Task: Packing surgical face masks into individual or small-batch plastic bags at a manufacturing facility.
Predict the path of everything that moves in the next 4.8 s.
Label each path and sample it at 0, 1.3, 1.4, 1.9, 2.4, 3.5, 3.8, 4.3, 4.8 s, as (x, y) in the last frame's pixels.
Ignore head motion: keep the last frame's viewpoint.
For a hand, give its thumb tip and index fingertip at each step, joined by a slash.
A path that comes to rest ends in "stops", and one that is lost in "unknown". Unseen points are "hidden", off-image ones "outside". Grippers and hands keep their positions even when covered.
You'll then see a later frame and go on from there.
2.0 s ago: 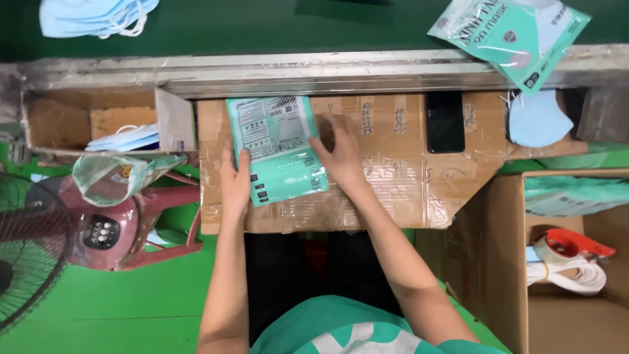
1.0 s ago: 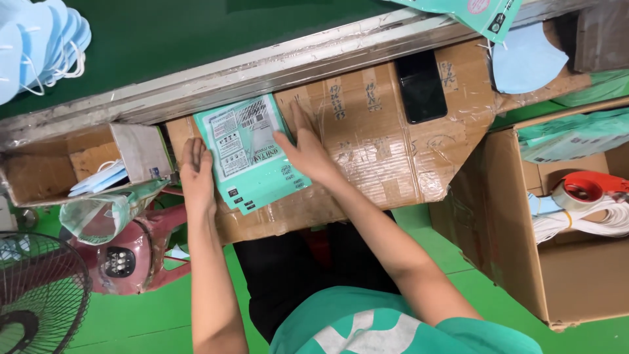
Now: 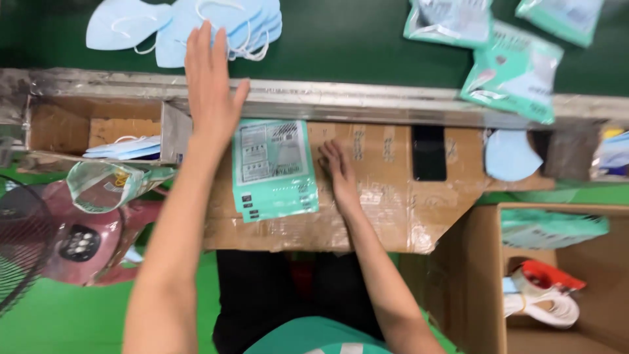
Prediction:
bunch of blue face masks: (221, 28) (359, 207) (360, 209) (362, 216) (366, 201) (296, 216) (308, 215) (313, 197) (308, 191)
teal plastic mask bag: hidden hidden hidden hidden hidden (245, 179) (290, 148) (257, 155) (299, 187)
left hand: (245, 83)/(222, 31) (357, 225)/(336, 171) (356, 227)/(335, 173) (359, 228)/(349, 177) (360, 217)/(339, 180) (267, 189)/(264, 186) (274, 211)/(251, 195) (296, 201)/(292, 191) (321, 245)/(324, 233)
right hand: (333, 156)/(333, 141) (357, 216)/(384, 170) (354, 222)/(385, 173) (353, 230)/(384, 181) (385, 214)/(385, 199) (305, 208)/(309, 200) (331, 193)/(335, 183) (338, 205)/(339, 191) (340, 205)/(341, 193)

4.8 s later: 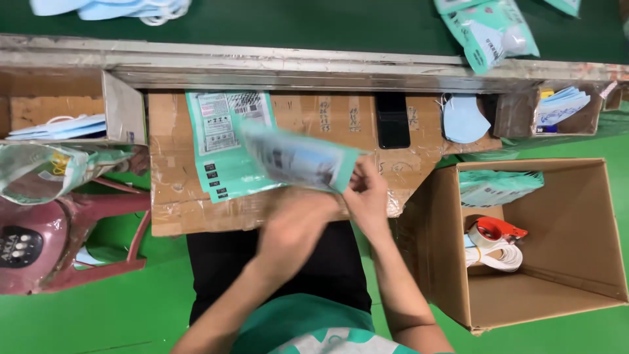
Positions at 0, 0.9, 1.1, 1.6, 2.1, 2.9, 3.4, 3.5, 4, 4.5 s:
bunch of blue face masks: (310, 162) (314, 212) (315, 211) (325, 201) hidden hidden hidden hidden hidden hidden
teal plastic mask bag: (298, 158) (326, 194) (324, 194) (325, 186) (432, 66) stops
bunch of blue face masks: (123, 9) (123, 9) (123, 9) (123, 9) outside (357, 173) (362, 175) (363, 171) (353, 172) (355, 160)
left hand: (329, 214)/(333, 202) (290, 183)/(288, 174) (287, 180)/(288, 176) (320, 183)/(314, 175) (202, 2)/outside (346, 197)/(331, 142) (348, 194)/(337, 146) (347, 193)/(338, 150) (345, 183)/(326, 144) (244, 161)/(246, 154)
right hand: (336, 176)/(336, 165) (360, 166)/(359, 162) (351, 167)/(351, 169) (339, 189)/(341, 181) (380, 84)/(405, 43) (346, 189)/(389, 140) (353, 189)/(404, 141) (346, 188)/(396, 143) (365, 188)/(365, 171) (382, 162)/(378, 149)

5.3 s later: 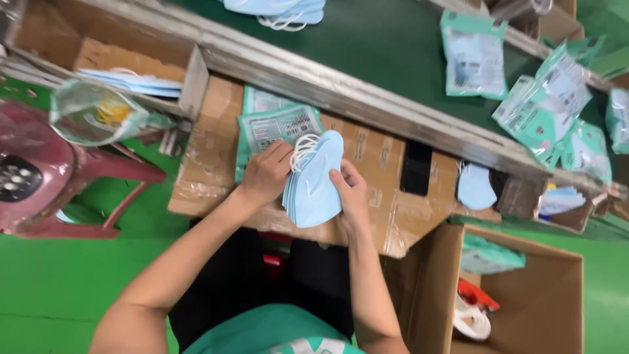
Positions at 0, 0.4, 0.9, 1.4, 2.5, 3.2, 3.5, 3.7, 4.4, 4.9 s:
bunch of blue face masks: (314, 181) (345, 189) (332, 174) (335, 147) (328, 224) (332, 230) (330, 235) (325, 229) (304, 206) hidden
teal plastic mask bag: (275, 136) (341, 148) (336, 136) (348, 140) (369, 225) (382, 240) (381, 246) (390, 244) (332, 193) (511, 119)
left hand: (291, 160)/(294, 156) (338, 195)/(342, 189) (317, 181)/(309, 162) (332, 219)/(336, 212) (289, 194)/(293, 187) (299, 223)/(307, 217) (307, 229)/(313, 222) (318, 227)/(323, 224) (253, 161)/(249, 154) (240, 145)/(224, 121)
right hand: (333, 170)/(336, 156) (351, 184)/(360, 175) (344, 178)/(347, 166) (346, 183)/(343, 174) (369, 205)/(368, 205) (350, 236)/(360, 232) (347, 239)/(354, 235) (348, 243)/(354, 235) (342, 226)/(348, 199) (358, 153)/(361, 138)

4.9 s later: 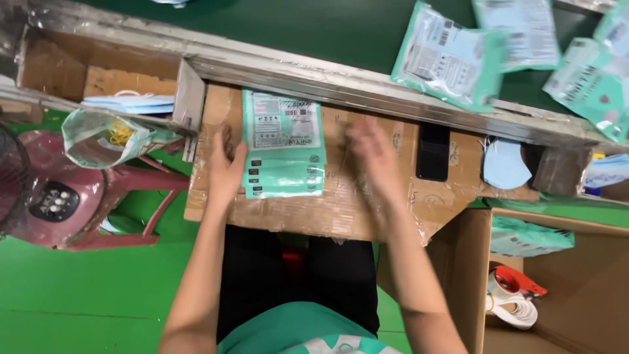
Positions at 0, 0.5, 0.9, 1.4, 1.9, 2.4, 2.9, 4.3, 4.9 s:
bunch of blue face masks: outside outside outside (402, 207) (390, 189) (394, 191) (393, 191) (349, 194) (360, 148)
teal plastic mask bag: hidden hidden hidden hidden hidden hidden hidden (323, 139) (343, 147)
left hand: (244, 144)/(226, 123) (267, 77)/(238, 22) (281, 0)/outside (382, 214)/(409, 195) (371, 206)/(371, 163) (374, 216)/(365, 158) (346, 197)/(348, 171) (320, 180)/(312, 157) (351, 207)/(350, 194)
right hand: (359, 135)/(363, 119) (345, 148)/(336, 137) (341, 160)/(332, 149) (398, 200)/(402, 189) (381, 199)/(422, 161) (373, 206)/(419, 168) (407, 193)/(410, 178) (362, 178)/(369, 164) (362, 190)/(358, 185)

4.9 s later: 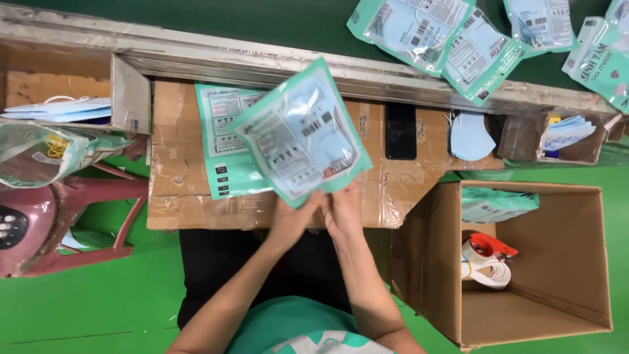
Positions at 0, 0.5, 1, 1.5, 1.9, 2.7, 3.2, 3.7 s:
bunch of blue face masks: (314, 133) (309, 167) (301, 210) (285, 222) (296, 220) (304, 230) (294, 234) (288, 232)
teal plastic mask bag: (303, 133) (298, 191) (309, 205) (297, 216) (306, 223) (319, 230) (308, 232) (299, 228)
left hand: (317, 194)/(315, 180) (307, 194)/(305, 181) (267, 193)/(263, 186) (257, 195)/(257, 191) (279, 217)/(280, 210) (295, 211)/(292, 206) (278, 208)/(276, 205) (265, 206)/(265, 205)
right hand: (327, 175)/(323, 170) (317, 196)/(324, 183) (344, 168)/(345, 165) (321, 194)/(330, 182) (317, 217)/(323, 209) (319, 220)/(321, 214) (308, 223)/(310, 215) (310, 223)/(316, 214)

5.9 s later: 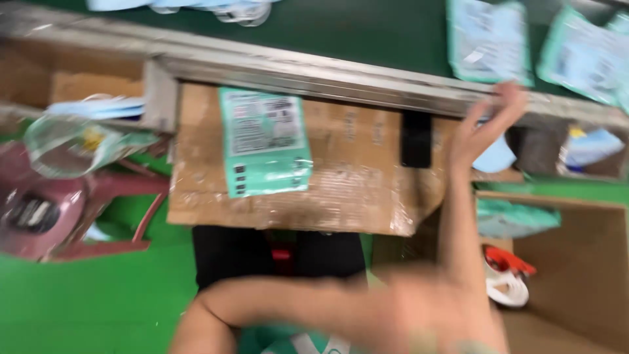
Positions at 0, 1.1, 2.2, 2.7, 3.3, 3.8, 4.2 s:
bunch of blue face masks: (201, 7) (354, 182) (364, 195) (370, 189) (287, 191) (302, 199) (312, 193)
teal plastic mask bag: hidden hidden hidden hidden (258, 150) (284, 153) (293, 147)
right hand: (485, 103)/(512, 89) (394, 180)/(401, 159) (354, 208)/(394, 165) (392, 199)/(392, 187) (318, 179)/(323, 161) (322, 188)/(330, 179) (328, 181)/(338, 165)

